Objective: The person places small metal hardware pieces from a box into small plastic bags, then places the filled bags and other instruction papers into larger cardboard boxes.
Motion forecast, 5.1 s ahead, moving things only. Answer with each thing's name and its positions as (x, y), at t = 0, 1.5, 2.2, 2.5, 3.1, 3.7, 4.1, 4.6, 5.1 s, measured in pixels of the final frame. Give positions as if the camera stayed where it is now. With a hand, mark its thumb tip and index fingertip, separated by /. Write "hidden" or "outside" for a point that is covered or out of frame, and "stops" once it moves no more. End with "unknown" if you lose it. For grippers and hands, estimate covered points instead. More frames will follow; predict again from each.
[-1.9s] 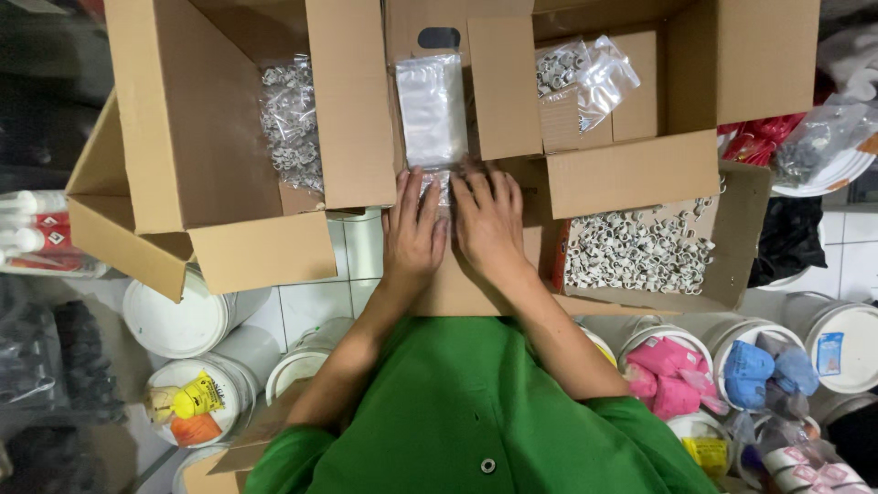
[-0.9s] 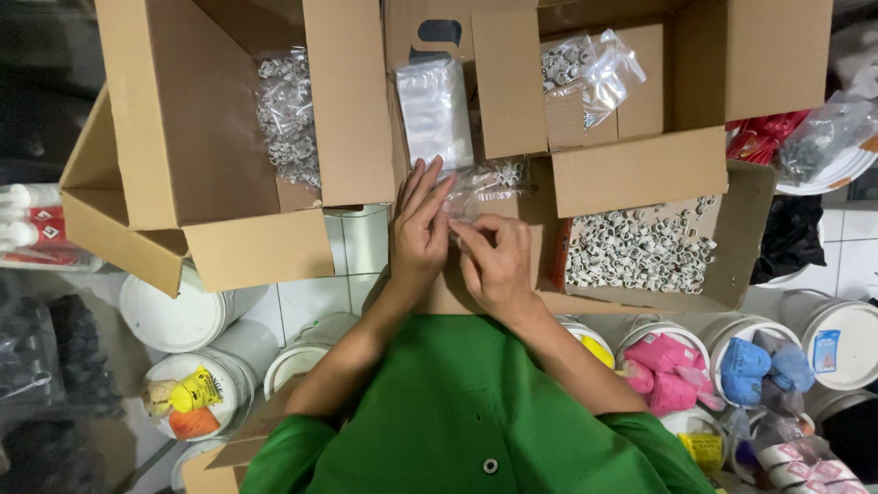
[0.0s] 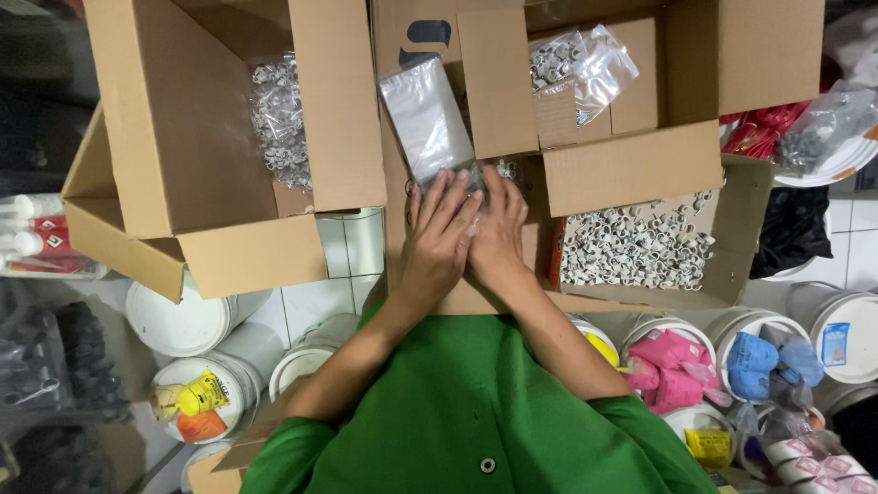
stack of clear plastic bags: (425, 119) (430, 172) (425, 183) (426, 188) (422, 182) (427, 185) (420, 183) (430, 187) (429, 184)
left hand: (470, 226)/(476, 193) (428, 182)/(468, 172) (431, 189)/(460, 184) (432, 193)/(466, 187) (438, 193)/(457, 179) (442, 199)/(461, 184) (441, 195)/(458, 179) (439, 194)/(466, 186) (449, 202)/(463, 179)
right hand: (463, 217)/(470, 181) (465, 243)/(448, 209) (451, 245)/(448, 210) (453, 243)/(454, 222) (452, 243)/(450, 216) (463, 241)/(459, 221) (462, 247)/(450, 218) (464, 245)/(466, 230) (460, 242)/(457, 214)

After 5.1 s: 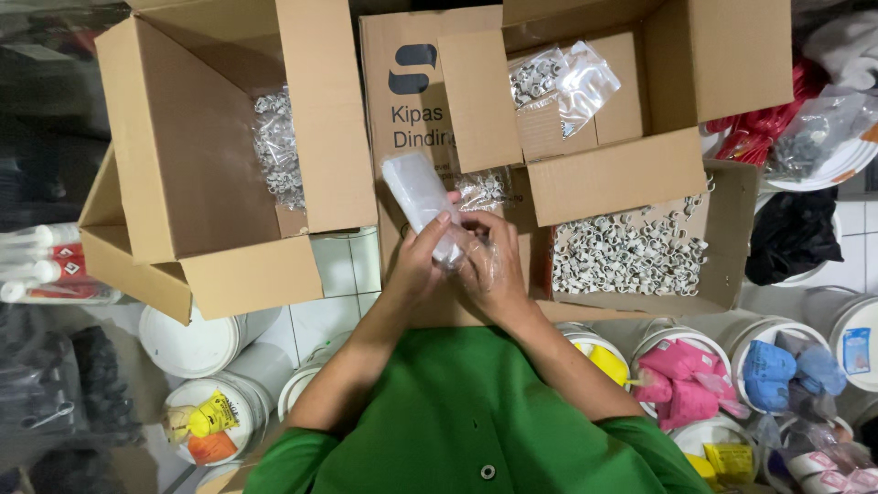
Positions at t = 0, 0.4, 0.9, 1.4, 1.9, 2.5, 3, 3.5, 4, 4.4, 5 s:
stack of clear plastic bags: (423, 200) (424, 205) (427, 211) (425, 228) (411, 220) (396, 181) (389, 174) (390, 168) stops
single clear plastic bag: hidden hidden hidden hidden (474, 290) (450, 265) (465, 281) (464, 295) (492, 264) (473, 262) (475, 268)
loose bunch of clear plastic bags: hidden hidden hidden hidden (455, 274) (436, 251) (436, 248) (423, 260) (419, 271) (433, 248) (448, 235)
left hand: (442, 217)/(456, 194) (430, 210)/(461, 201) (445, 226)/(458, 204) (430, 231)/(455, 214) (402, 220)/(432, 198) (391, 195)/(410, 156) (387, 188)/(408, 152) (368, 176)/(411, 148) (370, 171)/(418, 141) (376, 177)/(411, 142) (387, 179)/(411, 139)
right hand: (454, 255)/(450, 228) (460, 260)/(462, 248) (473, 268)/(469, 243) (472, 280)/(472, 269) (481, 299)/(471, 280) (485, 292)/(472, 274) (501, 321)/(484, 290) (481, 308)/(482, 289) (482, 295)/(497, 256) (479, 291)/(490, 247) (496, 294)/(499, 271)

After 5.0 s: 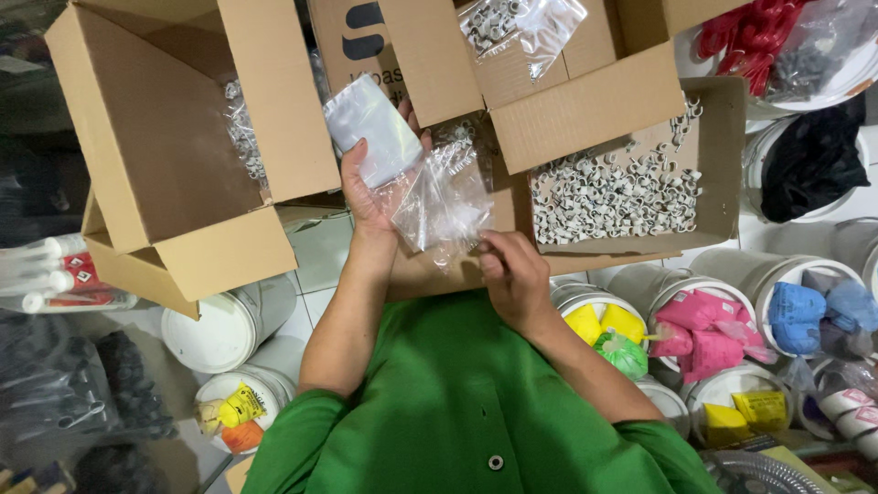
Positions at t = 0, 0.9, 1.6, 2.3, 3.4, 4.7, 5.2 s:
stack of clear plastic bags: (370, 130) (364, 113) (369, 96) stops
single clear plastic bag: (460, 226) (484, 241) (482, 224) (490, 235) (476, 223) (468, 216) (486, 233)
loose bunch of clear plastic bags: (429, 196) (437, 185) (432, 177) stops
left hand: (361, 145)/(385, 103) (380, 126)/(360, 102) (440, 166)/(401, 117) (462, 248)/(456, 242) (452, 224)/(445, 223) (472, 237)/(462, 241) (489, 246)/(486, 256)
right hand: (484, 251)/(485, 227) (509, 261)/(513, 264) (502, 252)/(507, 256) (517, 247)/(521, 245) (533, 234)/(559, 204) (470, 252)/(474, 214) (507, 252)/(512, 246)

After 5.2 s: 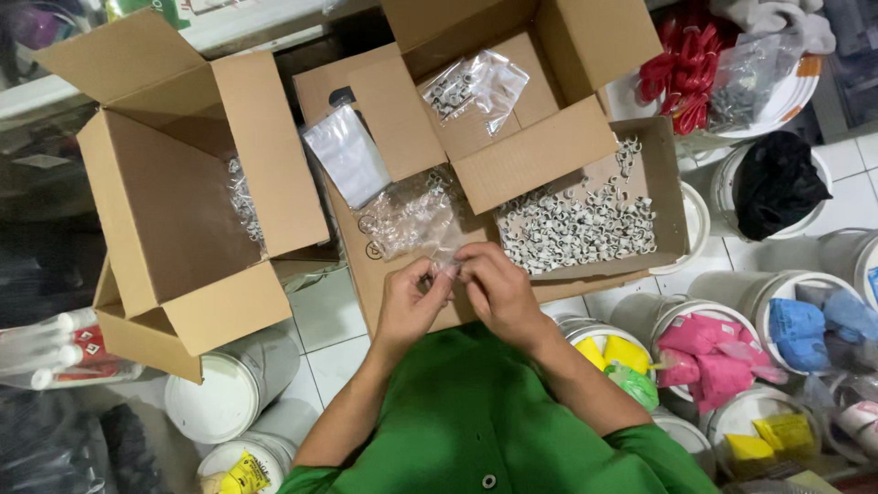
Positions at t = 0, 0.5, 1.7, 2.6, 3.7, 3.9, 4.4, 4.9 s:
single clear plastic bag: (447, 261) (454, 257) (448, 269) (455, 279) (468, 295) (466, 299) (445, 265) (449, 265)
left hand: (452, 272)/(451, 283) (461, 279)/(450, 293) (452, 277)/(453, 258) (460, 300)/(444, 255) (471, 310)/(468, 265) (464, 296)/(462, 258) (467, 296)/(410, 225) (424, 258)/(429, 265)
right hand: (467, 276)/(468, 269) (476, 278)/(480, 267) (459, 302)/(457, 275) (458, 311)/(460, 285) (484, 312)/(460, 294) (481, 308)/(457, 286) (492, 286)/(459, 255) (481, 273)/(465, 248)

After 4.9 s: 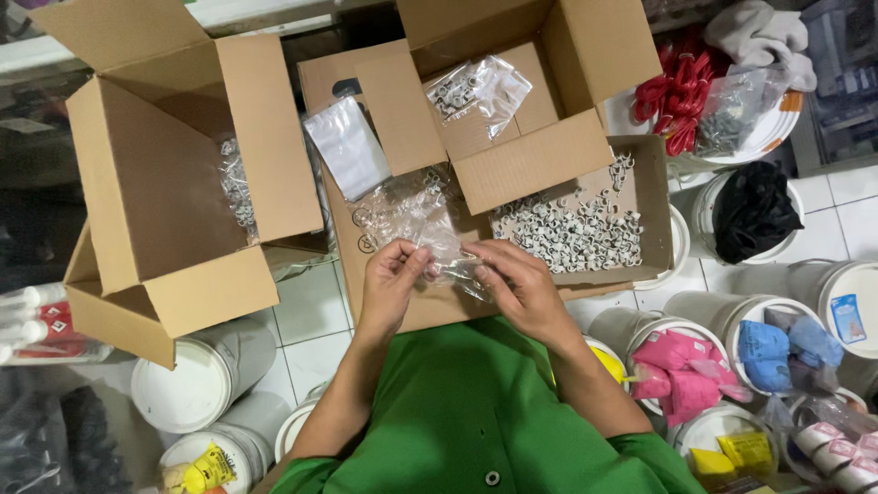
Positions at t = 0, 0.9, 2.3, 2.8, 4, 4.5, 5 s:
single clear plastic bag: (450, 261) (461, 265) (483, 261) (485, 263) (488, 264) (488, 266) (474, 277)
handful of white cable clips: hidden hidden (548, 248) (525, 258) (539, 260) stops
left hand: (425, 253)/(429, 259) (428, 252)/(434, 261) (489, 265)/(483, 235) (485, 274)/(485, 233) (474, 255)/(470, 246) (466, 252)/(469, 255) (464, 256)/(472, 263)
right hand: (482, 270)/(468, 244) (487, 264)/(475, 243) (541, 261)/(542, 221) (501, 260)/(507, 249) (505, 252)/(517, 236) (505, 254)/(508, 243) (490, 307)/(483, 281)

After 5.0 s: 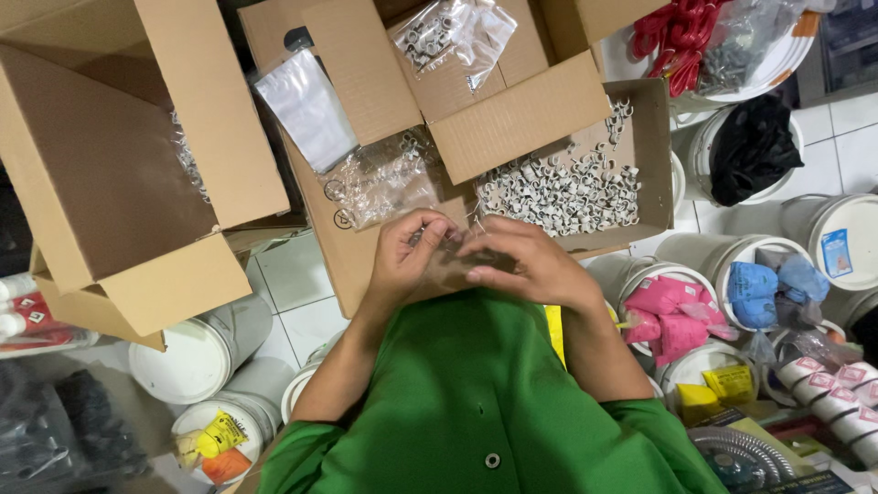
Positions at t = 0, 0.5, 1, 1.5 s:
left hand: (442, 224)/(451, 230) (432, 221)/(447, 240) (435, 224)/(454, 232) (468, 264)/(469, 200)
right hand: (472, 279)/(463, 252) (476, 270)/(475, 241) (472, 258)/(465, 244) (459, 271)/(456, 256)

